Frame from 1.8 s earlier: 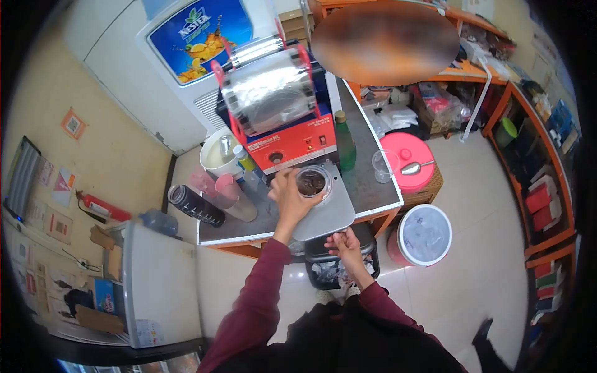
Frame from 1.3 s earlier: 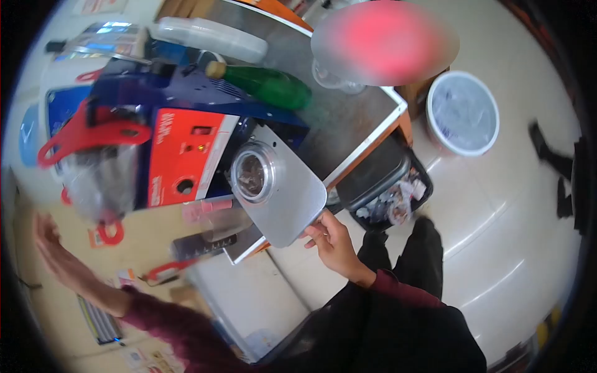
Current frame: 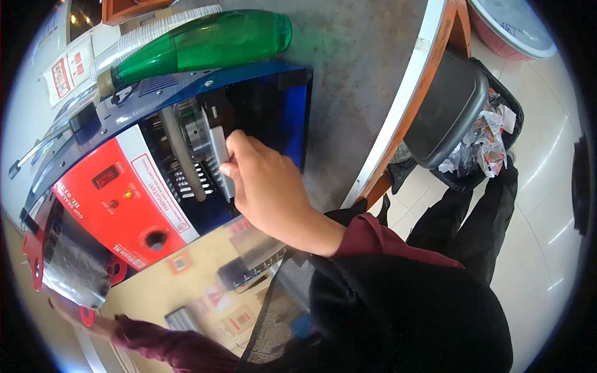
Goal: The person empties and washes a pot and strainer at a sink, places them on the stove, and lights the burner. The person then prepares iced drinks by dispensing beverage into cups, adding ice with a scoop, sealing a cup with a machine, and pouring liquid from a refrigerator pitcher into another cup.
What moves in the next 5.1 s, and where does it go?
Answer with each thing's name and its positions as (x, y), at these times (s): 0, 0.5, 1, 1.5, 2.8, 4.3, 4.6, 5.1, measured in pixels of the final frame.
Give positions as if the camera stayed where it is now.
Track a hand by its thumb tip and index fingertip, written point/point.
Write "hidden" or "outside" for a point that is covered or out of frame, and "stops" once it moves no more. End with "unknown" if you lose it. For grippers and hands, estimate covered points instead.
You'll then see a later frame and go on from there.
metal cup sealer tray: (218, 160) (219, 159) (219, 159) (219, 159) (218, 157) (204, 185) stops
large roll of sealing film: (75, 263) (75, 263) (75, 263) (75, 267) (82, 273) (58, 284) stops
left hand: (46, 301)/(42, 280) (47, 260)/(44, 247) (54, 272)/(45, 262) (51, 291)/(48, 280) (62, 293)/(55, 294) (57, 281)/(42, 271) (55, 279)/(44, 266) (56, 279)/(43, 266)

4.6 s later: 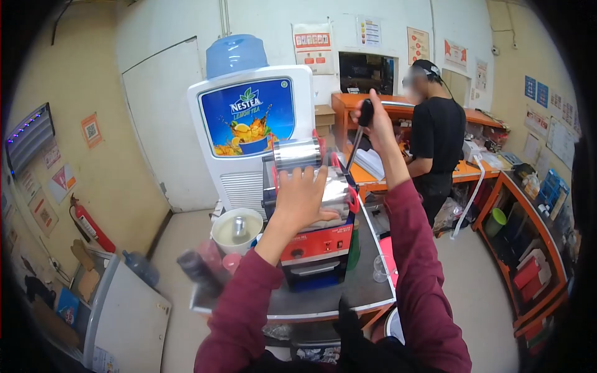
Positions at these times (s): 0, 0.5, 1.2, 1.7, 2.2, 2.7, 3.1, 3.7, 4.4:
black-handled sealer lever: (366, 115) (397, 213) (395, 240) stops
left hand: (335, 215)/(322, 169) (335, 217)/(324, 171) (337, 220)/(326, 163) outside outside (338, 189)/(332, 171) stops
right hand: (372, 94)/(358, 107) (414, 210)/(399, 216) (409, 243)/(395, 245) (408, 242)/(393, 243) (409, 240)/(396, 240) stops

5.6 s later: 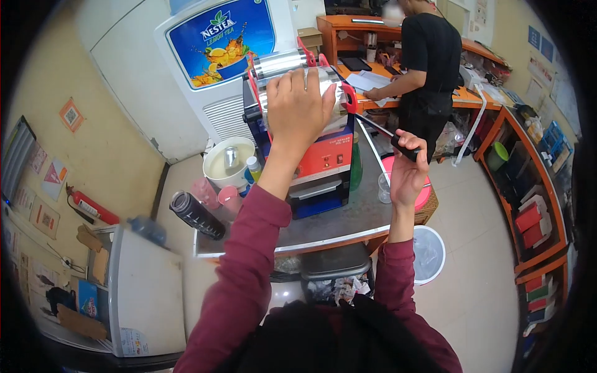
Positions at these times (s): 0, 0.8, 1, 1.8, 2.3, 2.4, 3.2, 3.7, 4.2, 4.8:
plastic cup of brown iced drink: hidden hidden hidden (316, 187) (316, 187) (316, 187) (329, 198) (329, 177) (340, 159) (552, 282)
metal cup sealer tray: (316, 190) (316, 190) (316, 190) (322, 209) (328, 221) (335, 221) (335, 221) (335, 221) (335, 221) hidden
black-handled sealer lever: (405, 147) (356, 15) (330, 3) hidden hidden hidden hidden hidden hidden hidden
left hand: (330, 86)/(315, 72) (328, 89)/(311, 71) (327, 89)/(309, 72) (327, 82)/(312, 73) (334, 122)/(324, 91) (334, 131)/(325, 98) (330, 188)/(325, 155) (330, 216)/(311, 181) (342, 244)/(295, 193) (511, 316)/(516, 265)
right hand: (424, 153)/(409, 147) outside/(348, 5) outside (325, 230)/(323, 227) (326, 254)/(330, 244) (324, 250)/(332, 238) (303, 229)/(311, 218) (309, 226)/(320, 217) (331, 230)/(334, 222) (504, 310)/(518, 285)

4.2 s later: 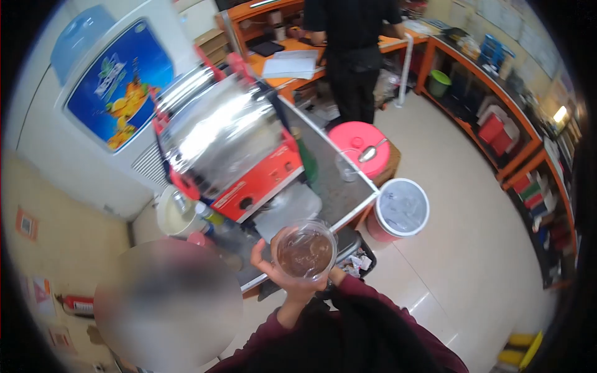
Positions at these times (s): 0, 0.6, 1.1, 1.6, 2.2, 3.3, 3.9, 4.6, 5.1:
plastic cup of brown iced drink: (305, 252) (552, 206) (535, 133) (517, 88) (497, 64) stops
white marker pen: hidden hidden hidden hidden (491, 48) (498, 47) (502, 53) (498, 56) (499, 56)
left hand: (333, 272)/(260, 237) (521, 243)/(508, 196) (530, 147)/(515, 124) (518, 91)/(516, 85) (493, 53)/(493, 52) (494, 55)/(494, 53) (495, 65)/(493, 65) stops
right hand: (311, 239)/(310, 228) (511, 240)/(516, 211) (521, 143)/(524, 140) (510, 94)/(513, 93) (493, 67)/(497, 66) (497, 57)/(497, 58) (503, 61)/(502, 62) (496, 64)/(496, 63) (496, 64)/(497, 64)

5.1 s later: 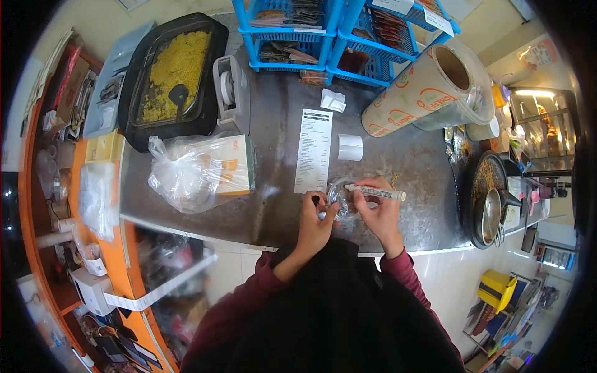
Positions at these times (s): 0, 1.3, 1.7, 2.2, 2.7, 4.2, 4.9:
white marker pen: (376, 192) (349, 246) (276, 111) (260, 122) hidden hidden hidden
black marker cap: (315, 200) (322, 245) hidden hidden hidden hidden hidden
left hand: (337, 204)/(323, 202) (335, 248)/(333, 248) (283, 129)/(282, 131) (276, 137)/(250, 129) (354, 348)/(356, 341) outside outside
right hand: (357, 193)/(359, 184) (331, 256)/(332, 222) (341, 214)/(359, 169) (350, 234)/(383, 185) (364, 336)/(357, 336) outside outside

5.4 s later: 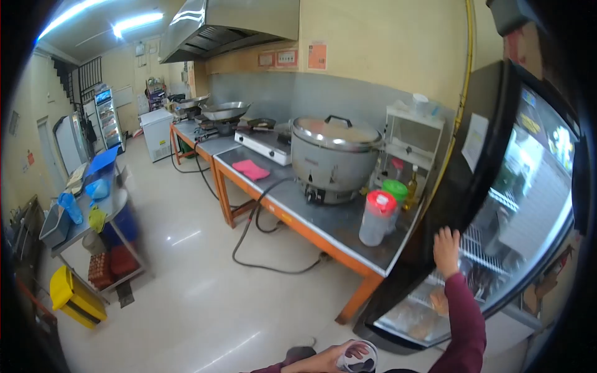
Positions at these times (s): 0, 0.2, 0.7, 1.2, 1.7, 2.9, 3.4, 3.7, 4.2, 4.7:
empty clear plastic cup: (357, 358) (372, 303) (399, 282) (450, 256) (510, 179) (526, 197) (487, 205) (462, 203) (448, 216) (426, 221)
clear measuring jug of green drink: (509, 170) (509, 170) (509, 170) (509, 170) (505, 162) (526, 181) (529, 179) (529, 179) hidden hidden
green-lidded pitcher of dark drink: hidden hidden hidden (500, 130) (500, 130) (500, 130) (494, 146) (490, 143) (503, 150) (518, 158)
left hand: (356, 372)/(368, 347) (366, 322)/(388, 292) (387, 294)/(412, 278) (443, 275)/(464, 249) (514, 197)/(505, 169) (528, 214)/(523, 188) (497, 229)/(488, 190) (476, 220)/(457, 187) (454, 237)/(448, 201) (429, 242)/(428, 207)
right hand: (435, 245)/(438, 237) (436, 250)/(439, 244) (468, 360)/(479, 372) (524, 247)/(531, 244) (528, 177)/(531, 170) (544, 190)/(549, 186) (507, 136)/(509, 130) (502, 130)/(502, 125) (515, 135)/(519, 136) (542, 144)/(543, 147)

